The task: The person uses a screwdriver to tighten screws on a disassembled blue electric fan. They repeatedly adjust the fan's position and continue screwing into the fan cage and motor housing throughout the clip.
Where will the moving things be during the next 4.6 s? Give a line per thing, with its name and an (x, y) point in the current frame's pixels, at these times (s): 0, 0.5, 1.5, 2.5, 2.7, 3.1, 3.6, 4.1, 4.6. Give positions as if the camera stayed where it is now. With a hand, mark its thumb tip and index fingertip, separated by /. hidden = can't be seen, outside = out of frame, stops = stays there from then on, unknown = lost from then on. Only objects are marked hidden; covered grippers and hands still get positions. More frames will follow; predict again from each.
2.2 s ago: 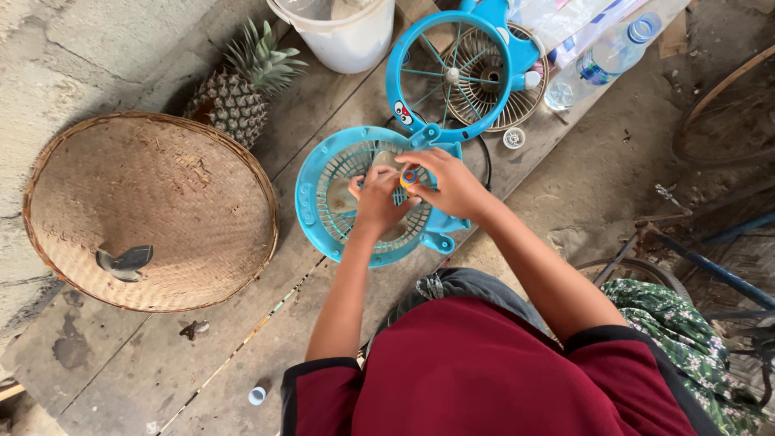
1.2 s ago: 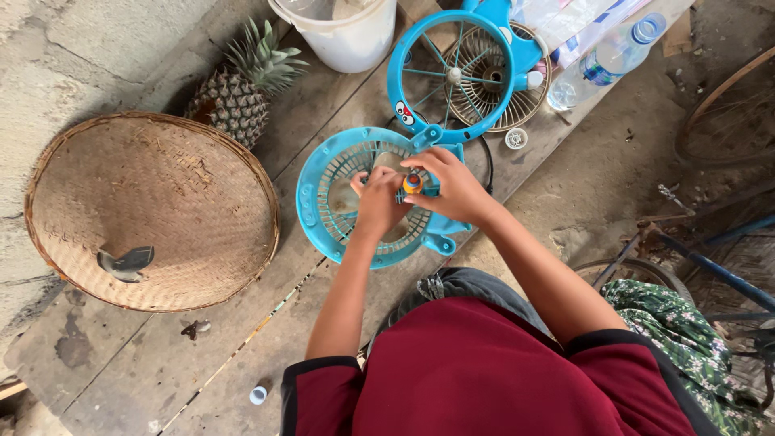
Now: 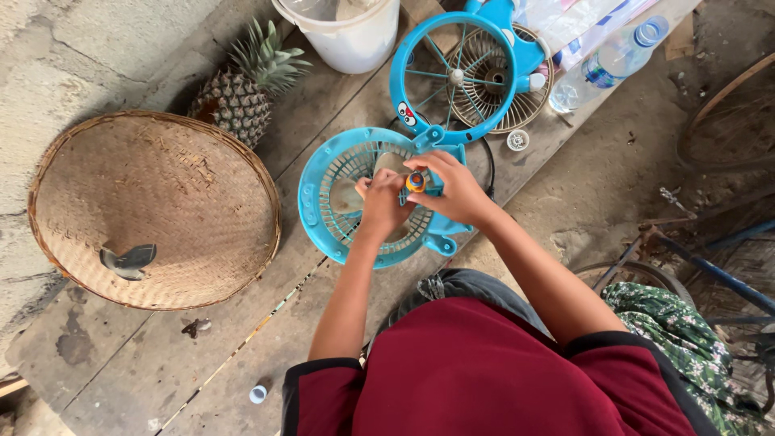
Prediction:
orange screwdriver with blue cap: (415, 184) (416, 184) (416, 185) (420, 177) (420, 174) (432, 170) (440, 178) (439, 196) (439, 210)
blue fan housing with blades: (379, 197) (380, 198) (380, 199) (379, 200) (379, 201) (380, 201) (377, 203) (376, 208) (377, 213)
left hand: (415, 201)/(414, 179) (417, 200)/(412, 180) (421, 206)/(411, 183) (418, 198)/(413, 177) (419, 196)/(415, 175) (406, 205)/(405, 180) (398, 204)/(389, 169) (391, 201)/(391, 173) (395, 209)/(393, 179)
right hand: (414, 198)/(410, 164) (415, 199)/(415, 164) (417, 196)/(407, 162) (414, 190)/(412, 161) (415, 188)/(412, 159) (425, 180)/(431, 155) (436, 180)/(444, 164) (439, 198)/(446, 182) (440, 215)/(449, 200)

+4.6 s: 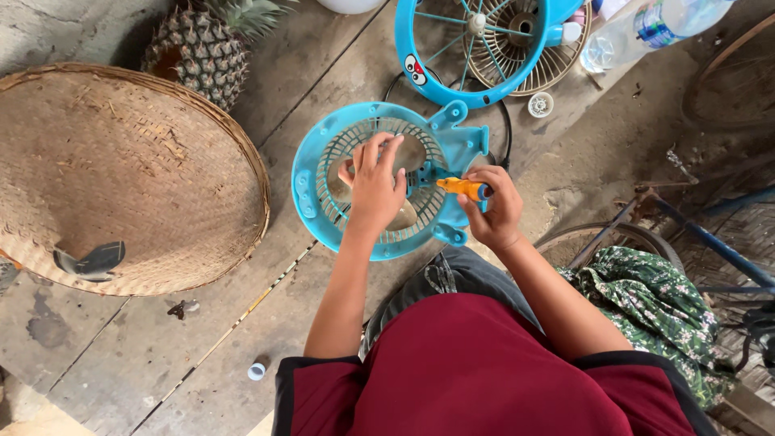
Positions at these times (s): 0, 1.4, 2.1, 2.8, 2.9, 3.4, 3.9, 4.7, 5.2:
orange screwdriver with blue cap: (460, 187) (446, 196) (433, 186) (470, 189) (469, 191) (468, 186) (459, 186) (433, 186) (432, 187)
right hand: (460, 192)/(474, 177) (440, 207)/(449, 186) (423, 197)/(432, 175) (469, 193)/(483, 178) (468, 196)/(482, 181) (467, 194)/(482, 177) (458, 194)/(471, 176) (424, 200)/(431, 176) (425, 202)/(430, 180)

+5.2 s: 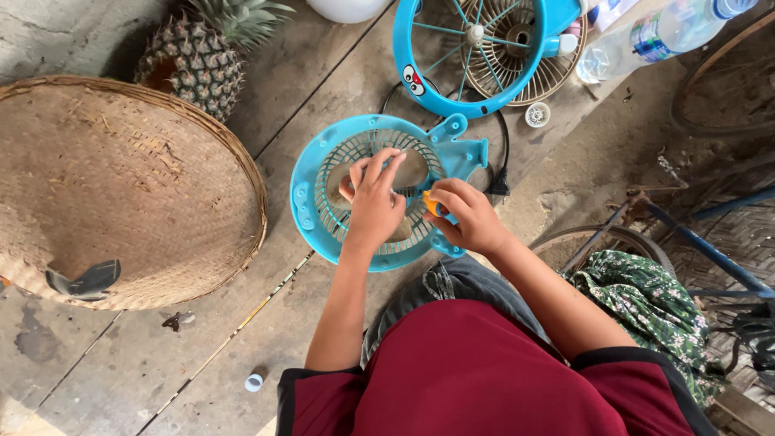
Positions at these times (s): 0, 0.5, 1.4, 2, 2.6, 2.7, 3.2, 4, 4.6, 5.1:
orange screwdriver with blue cap: (431, 202) (432, 206) (433, 206) (437, 194) (438, 198) (439, 198) (436, 184) (434, 178) (431, 168) (435, 163)
blue fan housing with blades: (380, 193) (380, 189) (381, 189) (385, 185) (384, 183) (382, 183) (380, 179) (379, 172) (376, 170) (375, 168)
left hand: (391, 198)/(403, 158) (392, 196)/(404, 155) (399, 194)/(404, 156) (431, 198)/(435, 161) (422, 199)/(435, 172) (427, 191)/(432, 168) (427, 184)/(426, 165) (426, 176)/(420, 151) (417, 170)/(418, 146) (426, 171)/(422, 143)
right hand: (424, 217)/(429, 196) (434, 217)/(412, 202) (438, 214)/(425, 203) (446, 209)/(428, 186) (454, 201)/(429, 198) (453, 204)/(429, 198) (444, 194)/(427, 175) (439, 190)/(419, 165) (429, 184)/(428, 156) (431, 177)/(425, 148)

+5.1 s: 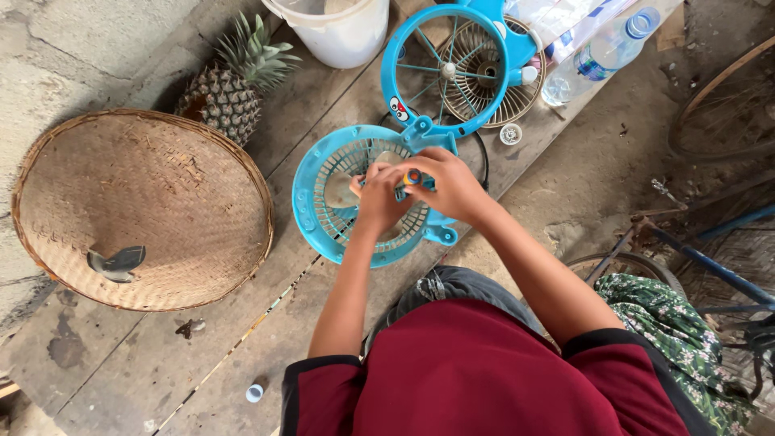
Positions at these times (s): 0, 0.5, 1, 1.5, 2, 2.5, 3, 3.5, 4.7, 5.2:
orange screwdriver with blue cap: (411, 179) (407, 183) (408, 179) (410, 175) (410, 174) (408, 172) (407, 164) (409, 162) (442, 174) (353, 201)
left hand: (416, 198)/(410, 174) (414, 202)/(416, 176) (414, 195)/(412, 178) (415, 196)/(409, 178) (413, 190)/(407, 171) (414, 194)/(408, 173) (415, 186)/(404, 172) (413, 189)/(412, 171) (322, 198)/(302, 179) (324, 230)/(294, 215)
right hand: (409, 192)/(400, 167) (413, 194)/(401, 169) (416, 185)/(403, 161) (411, 186)/(399, 161) (407, 190)/(404, 161) (407, 186)/(403, 158) (411, 175)/(404, 146) (408, 172)/(400, 136) (431, 184)/(436, 170) (364, 222)/(353, 192)

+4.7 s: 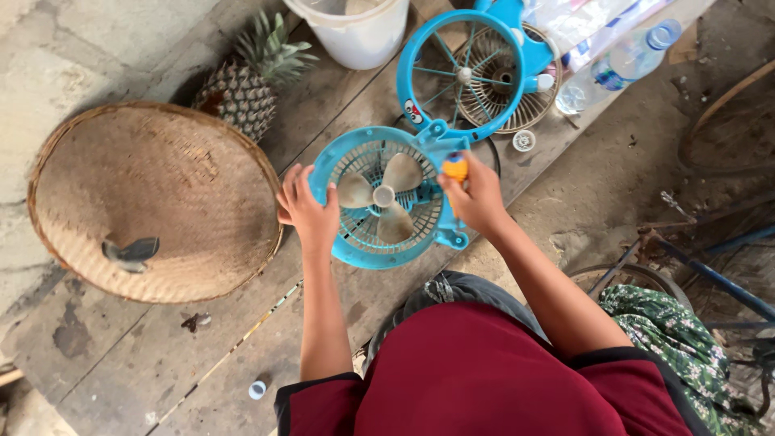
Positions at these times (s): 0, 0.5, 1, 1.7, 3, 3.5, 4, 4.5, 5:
orange screwdriver with blue cap: (454, 170) (362, 192) (353, 205) (360, 214) (456, 170) (451, 172) (448, 175) (449, 177) (474, 168)
left hand: (332, 187)/(313, 167) (331, 220)/(303, 203) (324, 221)/(303, 206) (323, 222)/(302, 207) (411, 187)/(421, 159) (416, 188)/(413, 182) (426, 180)/(422, 179) (424, 185)/(424, 182) (433, 215)/(426, 189)
right hand: (443, 178)/(448, 165) (372, 213)/(364, 183) (365, 210)/(349, 192) (368, 213)/(354, 202) (452, 183)/(459, 152) (455, 185)/(458, 154) (453, 186)/(453, 161) (455, 185)/(451, 165) (458, 173)/(464, 157)

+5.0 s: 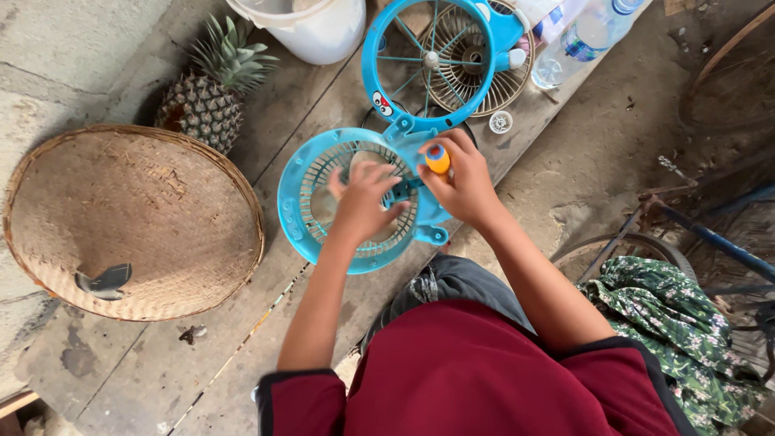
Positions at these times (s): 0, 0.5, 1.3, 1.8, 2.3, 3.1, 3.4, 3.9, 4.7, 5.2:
orange screwdriver with blue cap: (437, 161) (424, 178) (427, 186) (431, 218) (420, 251) (425, 251) (441, 247) (474, 217) (463, 157) (504, 150)
blue fan housing with blades: (361, 200) (358, 200) (349, 215) (350, 217) (356, 216) (353, 222) (351, 227) (350, 230) (354, 205) (365, 131)
left hand: (408, 210)/(398, 184) (382, 219)/(367, 180) (382, 226)/(359, 180) (384, 228)/(358, 184) (390, 228)/(364, 183) (389, 232)/(365, 188) (386, 235)/(359, 192) (376, 231)/(347, 194) (386, 220)/(355, 180) (335, 212)/(265, 241)
right hand: (422, 168)/(425, 151) (411, 180)/(417, 171) (420, 182)/(426, 178) (425, 220)/(428, 207) (417, 260)/(414, 248) (423, 260)/(419, 245) (437, 255)/(435, 239) (461, 212)/(462, 210) (442, 148)/(448, 139) (488, 130)/(497, 121)

